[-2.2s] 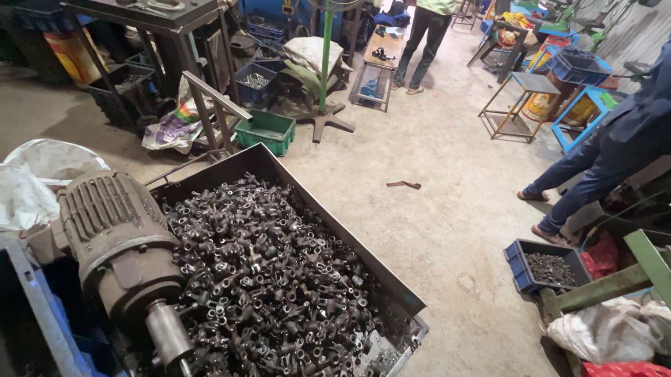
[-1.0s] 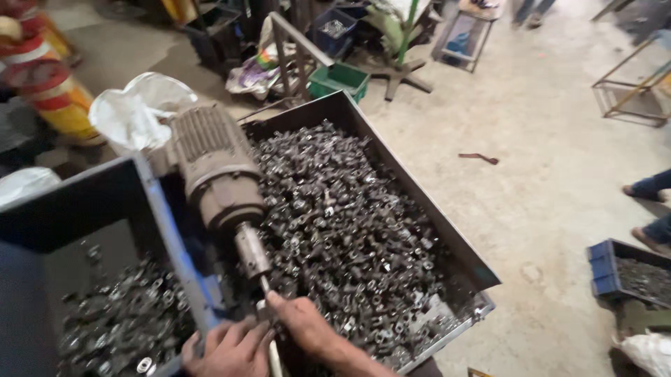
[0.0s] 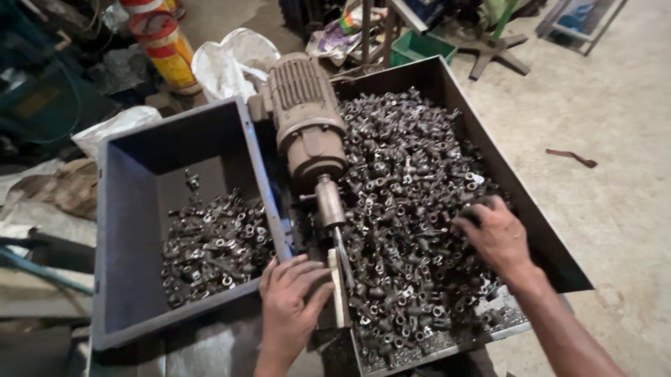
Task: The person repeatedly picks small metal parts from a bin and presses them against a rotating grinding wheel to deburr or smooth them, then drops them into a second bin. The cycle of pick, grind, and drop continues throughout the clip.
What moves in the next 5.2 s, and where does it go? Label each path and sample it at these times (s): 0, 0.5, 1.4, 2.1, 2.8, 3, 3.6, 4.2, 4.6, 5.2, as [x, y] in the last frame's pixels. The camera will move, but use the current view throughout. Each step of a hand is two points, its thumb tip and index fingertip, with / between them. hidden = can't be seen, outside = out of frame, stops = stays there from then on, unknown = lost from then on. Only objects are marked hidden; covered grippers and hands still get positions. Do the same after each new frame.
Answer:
small metal rocker arm: [469, 216] [375, 302] [358, 292] [356, 297] [356, 289] [353, 286] [345, 280] hidden hidden hidden
small metal rocker arm: hidden hidden hidden hidden hidden hidden hidden [431, 239] [360, 303] [351, 291]
left hand: [330, 287]/[323, 272] [361, 323]/[335, 277] [350, 309]/[339, 272] [347, 301]/[339, 280] [341, 293]/[336, 274] [339, 293]/[337, 277] [337, 292]/[335, 280] [319, 292]/[311, 274] [358, 324]/[332, 270] [348, 298]/[334, 272]
right hand: [456, 221]/[465, 211] [397, 288]/[393, 281] [371, 289]/[367, 279] [367, 307]/[368, 287] [366, 291]/[367, 277] [364, 291]/[365, 277] [356, 286]/[353, 275] [427, 240]/[439, 243] [380, 297]/[372, 292] [367, 284]/[364, 275]

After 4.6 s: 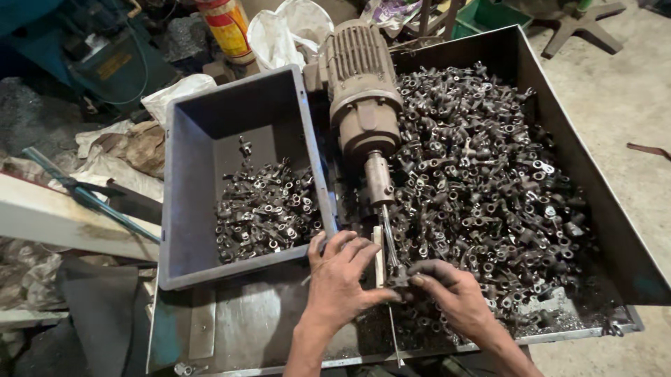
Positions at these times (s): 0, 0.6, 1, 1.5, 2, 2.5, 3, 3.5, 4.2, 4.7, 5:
small metal rocker arm: [399, 281] [393, 267] [393, 260] [387, 256] [318, 244] hidden hidden hidden hidden hidden hidden
small metal rocker arm: hidden hidden hidden hidden hidden [451, 263] [395, 280] [396, 276] [398, 268] [395, 265] [394, 258]
left hand: [398, 299]/[376, 244] [390, 273]/[379, 247] [387, 269]/[381, 248] [383, 265]/[380, 253] [327, 256]/[331, 245] [375, 270]/[366, 251] [393, 295]/[377, 254] [392, 291]/[380, 259] [394, 280]/[382, 254] [387, 272]/[384, 258] [386, 269]/[383, 253]
right hand: [421, 277]/[413, 271] [409, 263]/[407, 253] [406, 256]/[407, 250] [401, 252]/[398, 244] [451, 282]/[453, 270] [449, 270]/[451, 260] [412, 284]/[410, 270] [418, 282]/[412, 267] [414, 269]/[412, 261] [409, 262]/[409, 256] [407, 256]/[405, 246]

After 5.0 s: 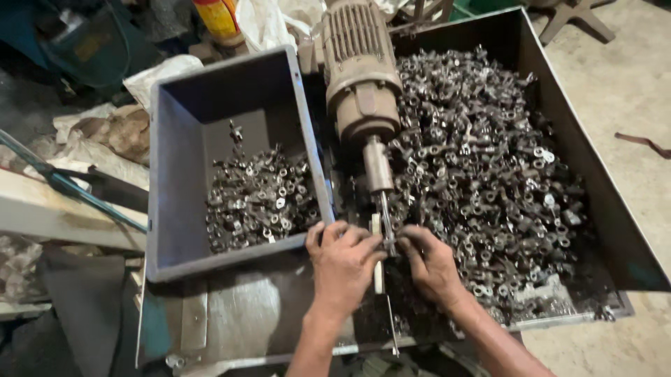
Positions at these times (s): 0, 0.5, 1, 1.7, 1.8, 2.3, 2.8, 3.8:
small metal rocker arm: hidden hidden [398, 270] [392, 265] [391, 263] [393, 268] [398, 279] [396, 253]
left hand: [382, 255]/[380, 240] [384, 262]/[383, 252] [344, 240]/[345, 225] [392, 283]/[380, 248] [389, 281]/[382, 252] [377, 275]/[385, 263] [386, 273]/[387, 263] [378, 257]/[381, 248]
right hand: [402, 242]/[401, 233] [417, 248]/[406, 243] [405, 289]/[407, 270] [414, 268]/[405, 255] [413, 267]/[405, 255] [407, 272]/[401, 259] [415, 279]/[413, 256] [417, 260]/[409, 241]

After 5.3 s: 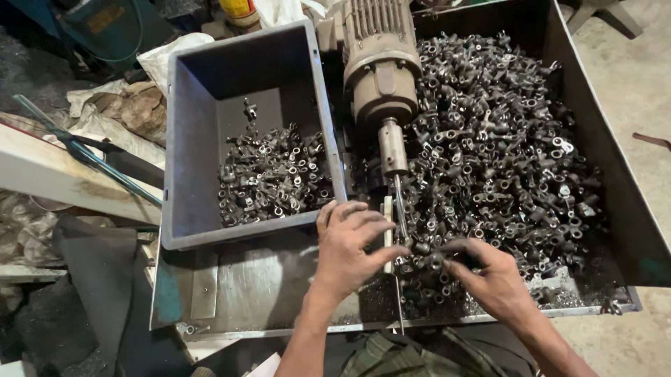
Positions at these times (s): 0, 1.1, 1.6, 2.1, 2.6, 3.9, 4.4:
small metal rocker arm: [428, 254] [405, 236] [401, 227] [403, 226] [321, 188] hidden hidden
left hand: [405, 253]/[391, 226] [392, 238]/[393, 231] [388, 231]/[390, 226] [394, 230]/[392, 228] [327, 210]/[335, 201] [397, 249]/[389, 227] [395, 232]/[391, 224]
right hand: [449, 265]/[445, 249] [420, 236]/[420, 218] [419, 229]/[417, 209] [419, 227]/[420, 208] [440, 278]/[437, 257] [419, 236]/[417, 223] [418, 210]/[401, 230]

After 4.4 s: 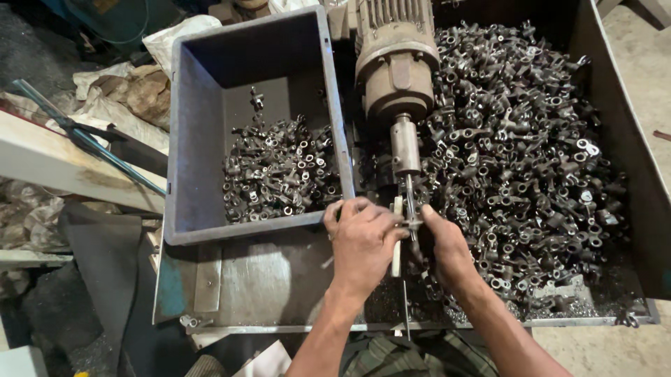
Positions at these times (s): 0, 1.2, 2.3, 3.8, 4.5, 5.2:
small metal rocker arm: [413, 223] [376, 206] hidden hidden hidden hidden
left hand: [405, 231]/[401, 223] [374, 234]/[370, 215] [410, 254]/[399, 223] [409, 245]/[403, 237] [359, 213]/[357, 196] [408, 260]/[399, 226]
right hand: [428, 208]/[410, 228] [432, 276]/[429, 254] [430, 235]/[427, 229] [431, 221]/[424, 237] [450, 309]/[452, 287] [432, 249]/[431, 233]

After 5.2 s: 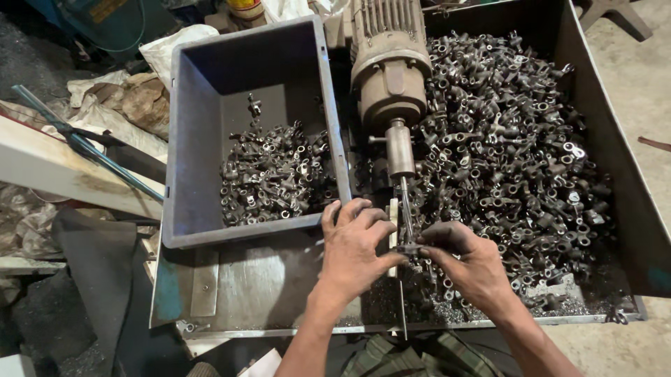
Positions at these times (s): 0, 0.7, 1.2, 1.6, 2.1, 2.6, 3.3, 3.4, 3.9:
small metal rocker arm: [409, 249] [410, 239] [415, 247] [415, 240] [410, 230] [412, 244] hidden hidden hidden
small metal rocker arm: hidden hidden hidden hidden hidden hidden [417, 276] [426, 257] [411, 241]
left hand: [403, 261]/[394, 229] [398, 254]/[399, 232] [400, 249]/[395, 233] [396, 242]/[395, 227] [394, 235]/[398, 224] [402, 250]/[402, 242] [401, 243]/[388, 215] [412, 257]/[400, 225] [402, 250]/[401, 242]
right hand: [426, 251]/[425, 235] [419, 253]/[416, 229] [434, 257]/[431, 237] [440, 250]/[432, 229] [424, 237]/[426, 219] [423, 255]/[428, 238] [432, 299]/[425, 276] [438, 272]/[433, 258] [429, 240]/[422, 233]

